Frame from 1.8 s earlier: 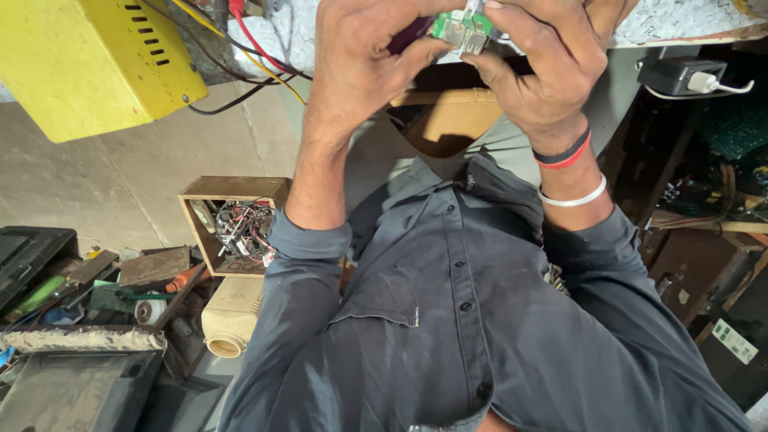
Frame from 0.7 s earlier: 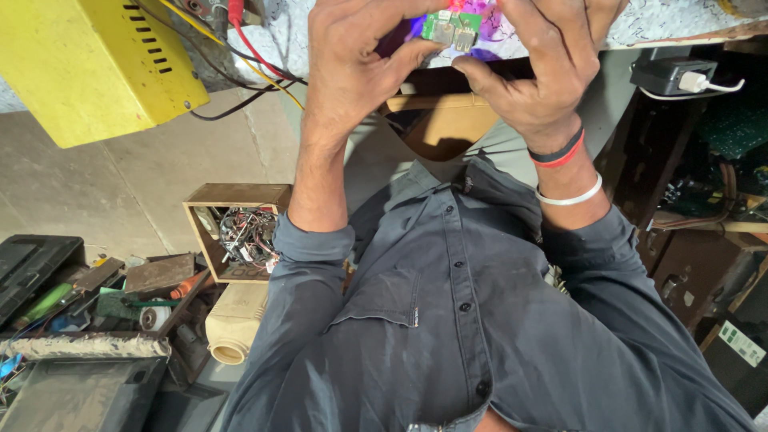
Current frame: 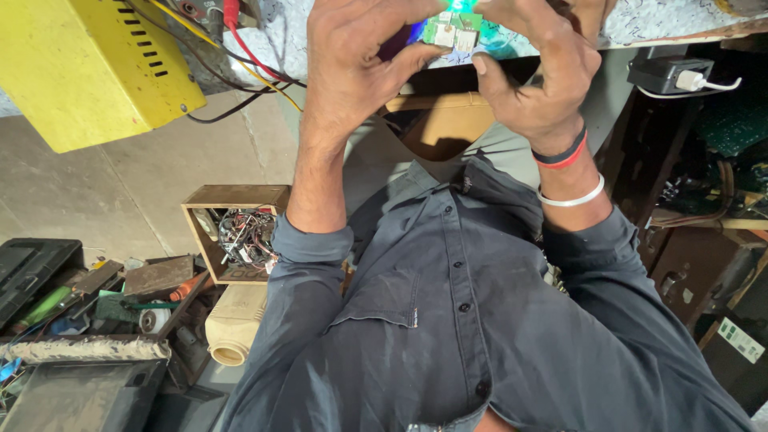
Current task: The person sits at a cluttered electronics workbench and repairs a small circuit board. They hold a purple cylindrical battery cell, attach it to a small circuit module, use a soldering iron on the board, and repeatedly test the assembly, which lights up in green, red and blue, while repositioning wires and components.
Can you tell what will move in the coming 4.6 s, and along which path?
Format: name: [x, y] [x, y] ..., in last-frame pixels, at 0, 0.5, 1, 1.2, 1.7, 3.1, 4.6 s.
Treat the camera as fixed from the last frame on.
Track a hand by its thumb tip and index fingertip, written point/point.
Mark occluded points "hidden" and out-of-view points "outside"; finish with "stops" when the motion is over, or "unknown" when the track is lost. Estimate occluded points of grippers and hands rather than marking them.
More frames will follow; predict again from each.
small green circuit board with USB ports: [454, 29] [453, 31] [449, 33] [451, 35] [454, 34] [455, 32] [446, 11]
right hand: [474, 47]/outside [465, 46]/outside [463, 42]/outside [459, 46]/outside [469, 39]/[490, 6] [467, 41]/[501, 9] [446, 39]/[490, 7]

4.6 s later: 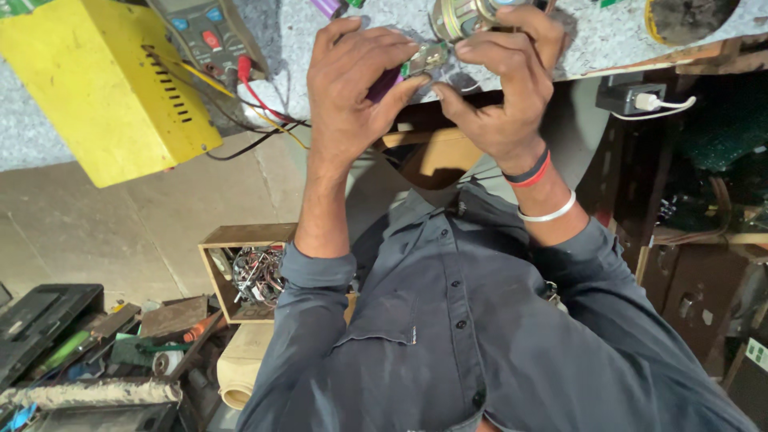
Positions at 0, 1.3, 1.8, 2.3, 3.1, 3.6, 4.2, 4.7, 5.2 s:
small green circuit board with USB ports: [427, 58] [427, 48] [431, 50] [433, 50] [374, 7] outside outside hidden hidden
purple cylindrical battery cell: [384, 83] [398, 81] [406, 83] [389, 77] [361, 66] [353, 63] [341, 60] stops
black-faced audio player module: hidden hidden hidden hidden hidden hidden [602, 49] [430, 111] [388, 108]
thin white speaker wire with plug: hidden hidden hidden hidden [446, 46] [480, 77] [480, 77] [480, 77] [468, 79]
left hand: [428, 80]/[410, 51] [428, 59]/[414, 24] [433, 58]/[430, 30] [435, 57]/[427, 27] [382, 22]/outside [349, 6]/outside [354, 19]/outside [431, 120]/[412, 67] [394, 121]/[368, 57]
right hand: [430, 80]/[464, 52] [435, 56]/[450, 52] [435, 59]/[453, 54] [444, 54]/[458, 54] [451, 55]/[462, 46] unknown

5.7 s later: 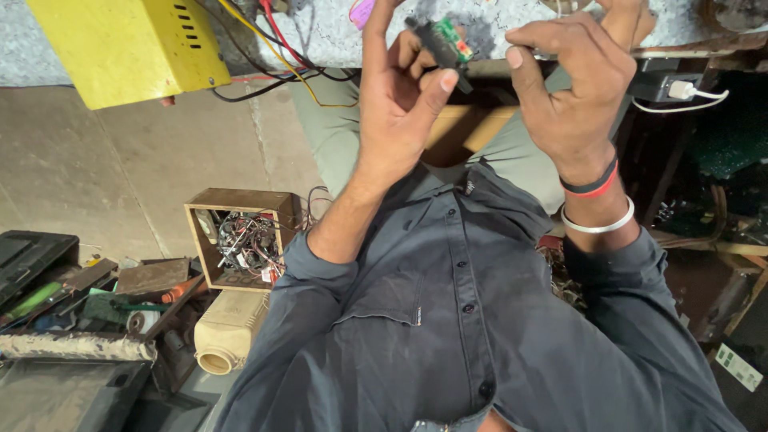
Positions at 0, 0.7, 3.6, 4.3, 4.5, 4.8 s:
purple cylindrical battery cell: [362, 11] [362, 11] hidden [508, 122] [515, 119] [500, 112]
black-faced audio player module: [442, 50] [466, 35] [456, 38] stops
thin white speaker wire with plug: [514, 44] [496, 43] [494, 15] [494, 15] [494, 15] hidden
left hand: [453, 77]/[396, 1] [478, 73]/[416, 3] [446, 79]/[435, 48] [486, 133]/[476, 82] [480, 128]/[478, 96] [467, 120]/[465, 92]

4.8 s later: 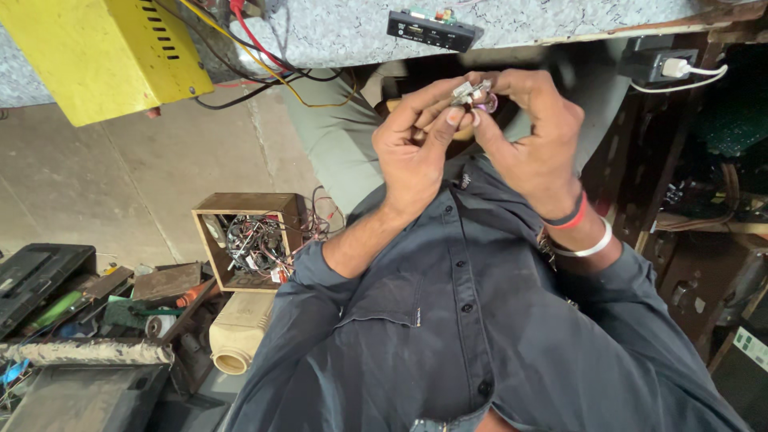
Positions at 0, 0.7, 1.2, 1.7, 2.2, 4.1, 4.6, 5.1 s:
small green circuit board with USB ports: [468, 94] [466, 97] [425, 48] [377, 26] [322, 0] stops
purple cylindrical battery cell: [487, 103] [506, 114] [490, 127] [530, 101] [560, 53] hidden hidden hidden
black-faced audio player module: [434, 30] [434, 30] [434, 30] [434, 30] [450, 32] [463, 22] [471, 22] [463, 24]
left hand: [457, 112]/[453, 84] [462, 107]/[450, 87] [416, 69]/[410, 41] [340, 6]/outside [458, 62]/outside [446, 45]/outside [448, 41]/outside [447, 40]/outside
right hand: [476, 110]/[496, 86] [479, 95]/[492, 84] [469, 111]/[476, 107] [535, 69]/[528, 76] [533, 50]/[540, 44] unknown

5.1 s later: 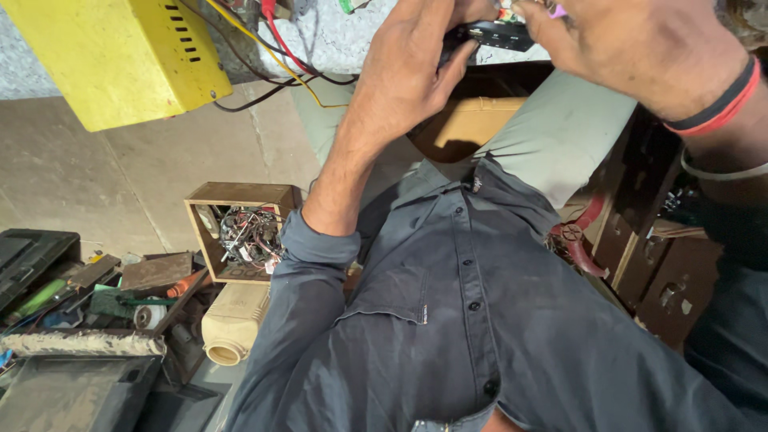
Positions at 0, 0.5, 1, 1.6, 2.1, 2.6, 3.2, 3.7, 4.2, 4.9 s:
purple cylindrical battery cell: hidden [554, 15] [553, 17] [609, 14] [632, 67] [601, 59] [566, 51] [534, 97] [550, 96] [546, 93]
black-faced audio player module: [494, 34] [493, 34] [494, 37] [487, 42] [480, 31] [486, 19] [493, 14] [510, 40] [497, 42] [505, 47]
thin white speaker wire with plug: hidden hidden [526, 6] hidden hidden hidden hidden [569, 49] [561, 46] [561, 40]
left hand: [470, 45]/outside [471, 46]/outside [469, 48]/outside [458, 50]/outside [456, 46]/outside [472, 51]/[457, 5] [474, 42]/[464, 21] [503, 66]/[495, 35] [499, 60]/[499, 51] [523, 76]/[517, 54]

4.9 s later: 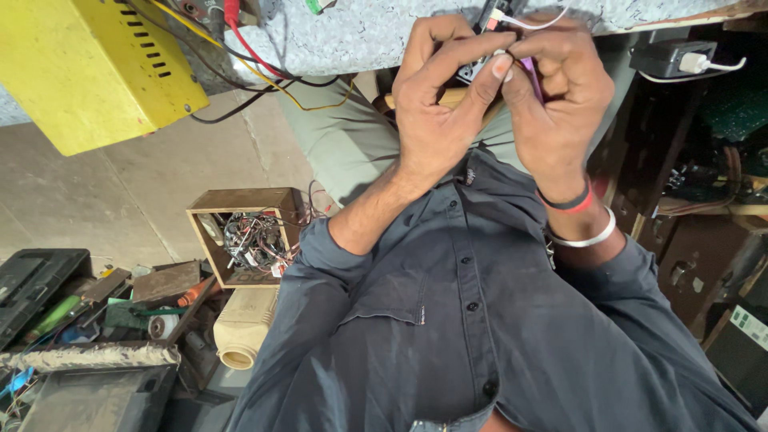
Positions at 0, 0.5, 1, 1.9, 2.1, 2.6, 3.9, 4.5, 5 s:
purple cylindrical battery cell: [533, 79] [551, 61] [550, 59] [540, 54] [518, 55] [520, 27] [511, 47] [495, 74] [499, 75]
black-faced audio player module: [485, 36] [494, 36] [490, 38] [480, 38] [470, 29] [469, 12] [467, 22] [475, 31] [472, 33]
thin white speaker wire with plug: [542, 24] [550, 18] [551, 24] [537, 16] hidden hidden hidden [520, 11] [521, 22]
left hand: [506, 64]/[498, 42] [497, 60]/[480, 15] [491, 65]/[483, 28] [476, 61]/[473, 24] [454, 39]/[457, 9] [453, 35]/[457, 13] [426, 36]/[447, 16] [436, 43]/[450, 22] [436, 49]/[446, 24]
right hand: [505, 63]/[524, 51] [515, 37]/[526, 34] [512, 33]/[523, 31] [493, 37]/[519, 19] [490, 76]/[530, 19] [505, 67]/outside [453, 33]/[499, 26] [488, 65]/[493, 71] [491, 69]/[490, 79]

